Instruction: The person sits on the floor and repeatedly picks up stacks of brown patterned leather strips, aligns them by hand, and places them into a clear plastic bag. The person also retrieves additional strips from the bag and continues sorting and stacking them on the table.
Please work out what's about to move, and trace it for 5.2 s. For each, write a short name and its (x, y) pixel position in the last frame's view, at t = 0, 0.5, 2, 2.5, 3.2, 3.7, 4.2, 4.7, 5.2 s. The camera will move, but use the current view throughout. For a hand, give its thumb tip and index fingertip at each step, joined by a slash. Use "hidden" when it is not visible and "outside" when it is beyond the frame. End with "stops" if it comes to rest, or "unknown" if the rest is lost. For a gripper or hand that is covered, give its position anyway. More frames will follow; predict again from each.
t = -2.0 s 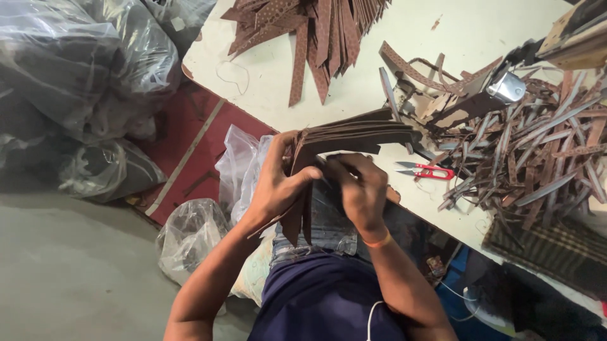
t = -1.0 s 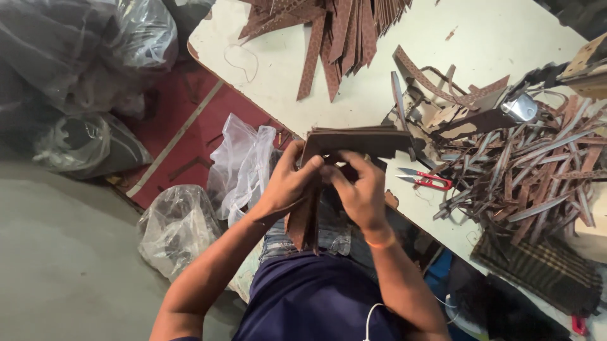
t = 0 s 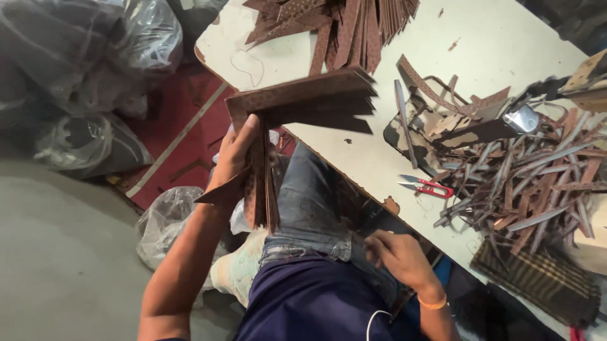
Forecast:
stack of brown L-shaped leather strips: (270, 118) (312, 155) outside outside hidden hidden hidden hidden hidden
translucent white plastic bag: (243, 185) (243, 185) (243, 185) (243, 185) (222, 181) (242, 176) stops
left hand: (253, 122)/(269, 129) (303, 155)/(310, 137) outside (198, 100)/(202, 104) (164, 218)/(148, 215) (254, 194)/(260, 187) (251, 222)/(256, 217) (247, 237)/(250, 233) (257, 210)/(256, 210)
right hand: (370, 232)/(366, 237) (319, 175)/(313, 165) outside (310, 95)/(315, 84) (276, 160)/(275, 163) (280, 158)/(277, 159) (273, 157)/(270, 157) (268, 155)/(266, 158) (275, 162)/(274, 163)

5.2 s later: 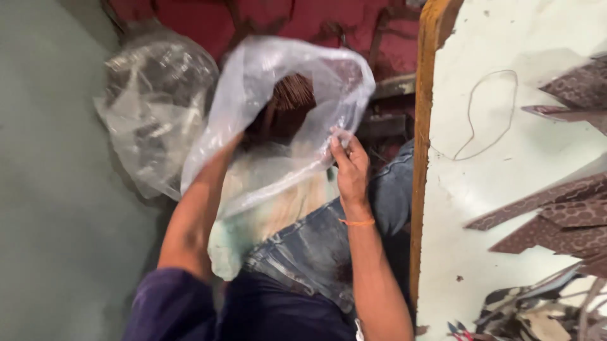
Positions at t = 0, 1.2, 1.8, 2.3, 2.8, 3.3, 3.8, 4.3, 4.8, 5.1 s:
translucent white plastic bag: (283, 118) outside stops
thick stack of brown L-shaped leather strips: (275, 112) outside outside outside outside outside outside outside outside outside
left hand: (266, 161)/(263, 152) outside outside outside outside outside outside outside outside outside
right hand: (334, 141)/(330, 131) outside outside outside outside outside outside outside outside outside

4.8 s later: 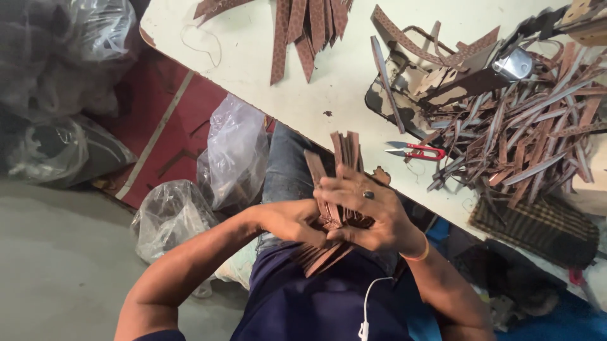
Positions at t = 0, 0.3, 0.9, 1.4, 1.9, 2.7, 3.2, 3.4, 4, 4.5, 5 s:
thick stack of brown L-shaped leather strips: (338, 204) (337, 207) (355, 198) (349, 210) (341, 214) (349, 225) (342, 212) (336, 221) (328, 182) (328, 183) (305, 155)
left hand: (322, 243)/(332, 240) (331, 258)/(325, 251) (303, 200)/(301, 195) (296, 200)/(318, 177) (332, 239)/(336, 216) (322, 191)/(320, 181) (355, 252)/(329, 215) (351, 253)/(345, 221) (339, 232)/(338, 209) (351, 233)/(344, 208) (320, 201)/(315, 188)
right hand: (329, 237)/(325, 194) (320, 230)/(324, 215) (382, 195)/(366, 172) (383, 190)/(358, 181) (367, 208)/(344, 182) (378, 233)/(356, 201) (361, 221)/(336, 179) (330, 218)/(325, 197) (328, 232)/(331, 174) (340, 199)/(336, 186) (438, 188)/(426, 203)

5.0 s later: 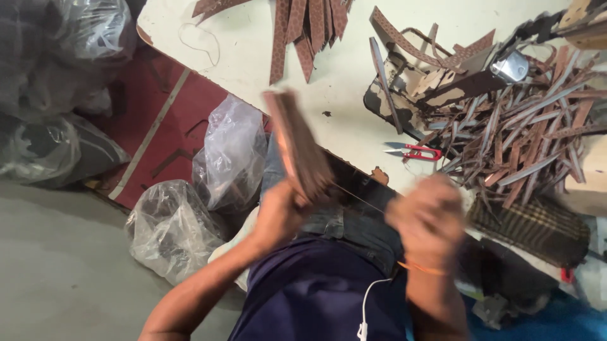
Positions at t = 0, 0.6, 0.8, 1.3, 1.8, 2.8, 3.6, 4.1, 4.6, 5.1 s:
thick stack of brown L-shaped leather strips: (303, 156) (324, 178) (309, 169) (315, 165) (322, 176) (305, 163) (309, 163) (311, 170) (307, 166) (300, 163)
left hand: (319, 202)/(313, 190) (341, 226)/(338, 205) (330, 217)/(325, 198) (330, 215)/(327, 194) (342, 221)/(334, 205) (307, 198)/(304, 184) (304, 201)/(306, 183) (320, 207)/(312, 193) (305, 206)/(305, 181) (300, 202)/(296, 187)
right hand: (437, 189)/(425, 203) (360, 180)/(355, 182) (419, 187)/(404, 193) (356, 172)/(355, 180) (328, 196)/(324, 196) (386, 203)/(380, 211) (364, 199)/(356, 197) (367, 190)/(357, 176) (345, 180)/(340, 184) (368, 199)/(374, 206)

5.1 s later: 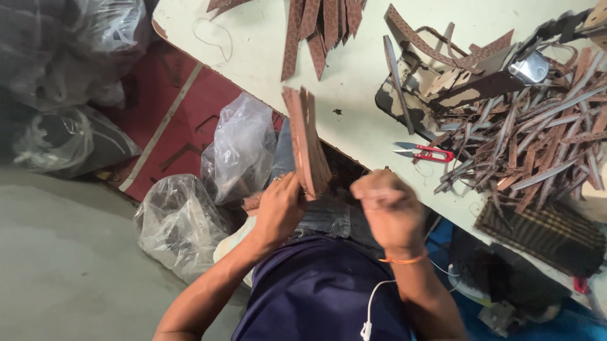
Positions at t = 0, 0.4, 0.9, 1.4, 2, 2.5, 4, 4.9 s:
thick stack of brown L-shaped leather strips: (307, 159) (313, 164) (298, 159) (309, 164) (312, 164) (297, 181) (315, 158) (300, 125)
left hand: (306, 198)/(302, 183) (305, 206)/(304, 186) (308, 199)/(303, 183) (319, 208)/(316, 187) (318, 205)/(312, 190) (307, 216)/(303, 196) (314, 172)/(294, 129) (286, 128)/(290, 108)
right hand: (376, 197)/(381, 205) (335, 187)/(332, 171) (478, 197)/(472, 214) (338, 182)/(330, 175) (379, 201)/(365, 192) (439, 174)/(429, 181) (447, 111)/(461, 105) (331, 157)/(324, 158)

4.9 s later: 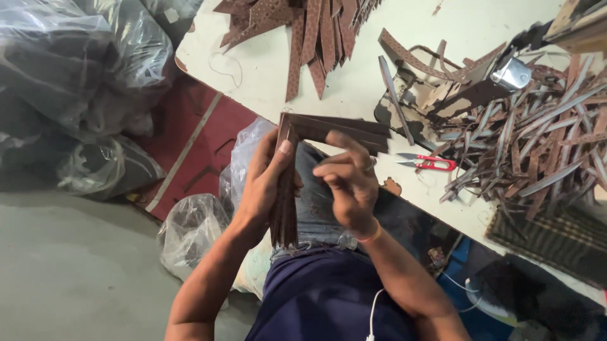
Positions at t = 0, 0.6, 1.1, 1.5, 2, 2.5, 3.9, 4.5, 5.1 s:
thick stack of brown L-shaped leather strips: (299, 142) (306, 149) (307, 150) (260, 123) (299, 149) (285, 136) (321, 166) (331, 166) (331, 168)
left hand: (285, 144)/(290, 127) (301, 158)/(289, 123) (291, 148)/(306, 141) (241, 131)/(257, 133) (289, 158)/(286, 129) (280, 163)/(259, 127) (319, 179)/(322, 163) (322, 181)/(330, 169) (324, 188)/(330, 171)
right hand: (325, 169)/(319, 170) (313, 158)/(303, 144) (321, 177)/(314, 179) (338, 199)/(335, 209) (308, 170)/(299, 162) (334, 198)/(323, 183) (354, 163)/(341, 143) (335, 174)/(353, 137) (333, 175)/(355, 137)

